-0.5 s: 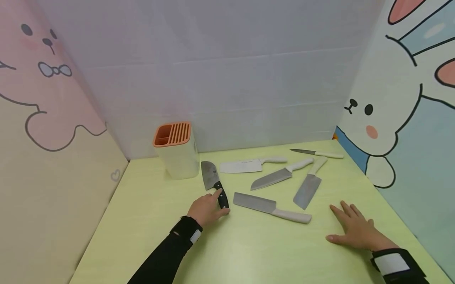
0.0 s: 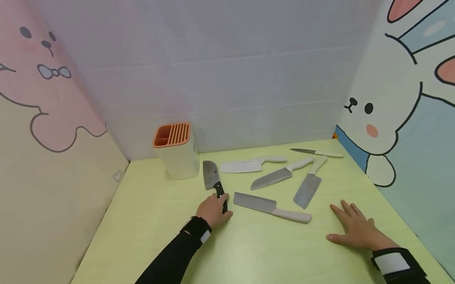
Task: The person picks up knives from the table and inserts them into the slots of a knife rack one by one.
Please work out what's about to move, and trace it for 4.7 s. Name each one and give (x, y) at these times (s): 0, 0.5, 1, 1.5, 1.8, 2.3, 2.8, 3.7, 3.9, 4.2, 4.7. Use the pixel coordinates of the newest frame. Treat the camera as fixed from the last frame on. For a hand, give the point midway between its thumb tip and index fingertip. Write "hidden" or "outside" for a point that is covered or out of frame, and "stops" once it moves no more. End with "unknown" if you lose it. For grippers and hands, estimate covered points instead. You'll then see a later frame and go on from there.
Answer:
black-handled knife: (216, 183) (215, 193) (217, 209) (215, 208) (215, 208) (217, 208) (231, 204) (234, 204) (220, 199) (181, 179) (139, 145)
left hand: (229, 205) (229, 218) (235, 231) (225, 211) (224, 212) (225, 212) (238, 208) (235, 201) (221, 194) (184, 173) (139, 138)
right hand: (329, 221) (329, 221) (329, 221) (329, 221) (329, 221) (329, 221) (296, 218) (241, 215) (247, 212) (286, 203) (310, 204)

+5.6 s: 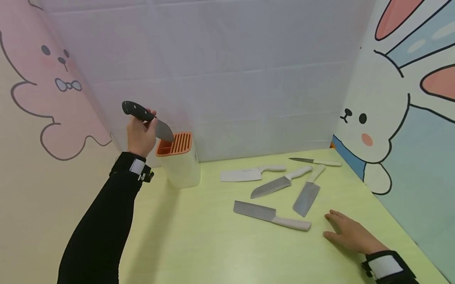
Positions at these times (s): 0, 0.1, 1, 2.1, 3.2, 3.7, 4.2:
black-handled knife: (152, 121) (154, 120) (159, 129) (164, 133) (168, 137) (169, 141) (170, 142)
left hand: (152, 115) (153, 115) (160, 124) (166, 133) (171, 139) (172, 143) (173, 143)

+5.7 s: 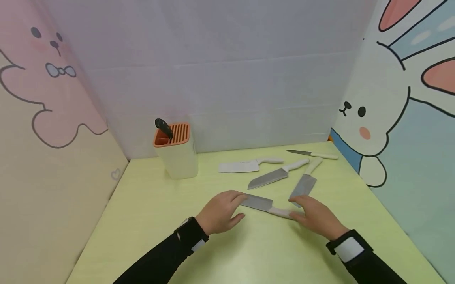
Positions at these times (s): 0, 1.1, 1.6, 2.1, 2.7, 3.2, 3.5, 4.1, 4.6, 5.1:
long rectangular cleaver with white handle: (268, 206) (267, 205) (255, 208) (245, 208) (245, 208) (245, 208) (245, 209) (243, 208) (240, 208) (228, 205)
left hand: (245, 205) (248, 214) (248, 214) (248, 214) (247, 214) (246, 213) (246, 213) (245, 215) (242, 210) (231, 204)
right hand: (289, 208) (275, 212) (262, 214) (252, 215) (253, 215) (254, 216) (257, 218) (255, 216) (244, 214) (268, 196)

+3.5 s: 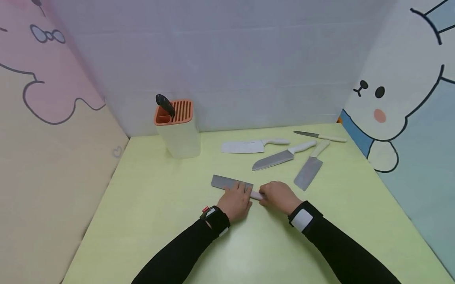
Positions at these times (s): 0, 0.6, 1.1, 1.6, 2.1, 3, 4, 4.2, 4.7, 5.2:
long rectangular cleaver with white handle: (249, 190) (247, 189) (245, 189) (233, 186) (200, 164) (168, 162) (153, 132) (146, 121) (130, 68) (158, 71)
left hand: (250, 195) (249, 196) (247, 192) (236, 186) (202, 166) (159, 159) (141, 123) (128, 107) (116, 54) (157, 58)
right hand: (261, 199) (259, 198) (249, 196) (274, 179) (282, 183) (279, 186) (276, 198) (276, 199) (270, 197) (269, 198)

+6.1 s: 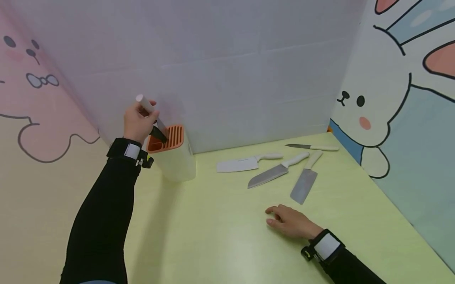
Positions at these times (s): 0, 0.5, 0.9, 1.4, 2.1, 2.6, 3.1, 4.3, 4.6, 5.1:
long rectangular cleaver with white handle: (156, 118) (158, 122) (159, 122) (159, 121) (160, 120) (160, 119) (170, 149) stops
cream knife rack with orange top: (172, 153) (172, 153) (172, 153) (172, 153) (172, 153) (172, 153) (173, 155) (172, 160) (175, 170) (178, 184)
left hand: (156, 107) (157, 113) (157, 116) (158, 115) (157, 121) (159, 115) (148, 133) (168, 157) (173, 170) (177, 184)

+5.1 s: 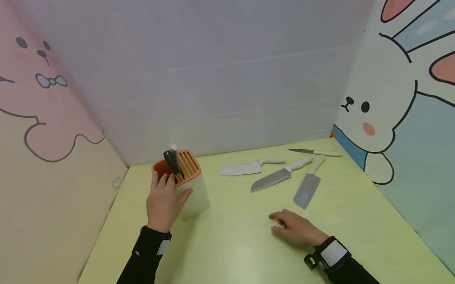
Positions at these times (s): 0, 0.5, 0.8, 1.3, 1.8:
right hand: (269, 224) (270, 215) (274, 180) (274, 157) unknown

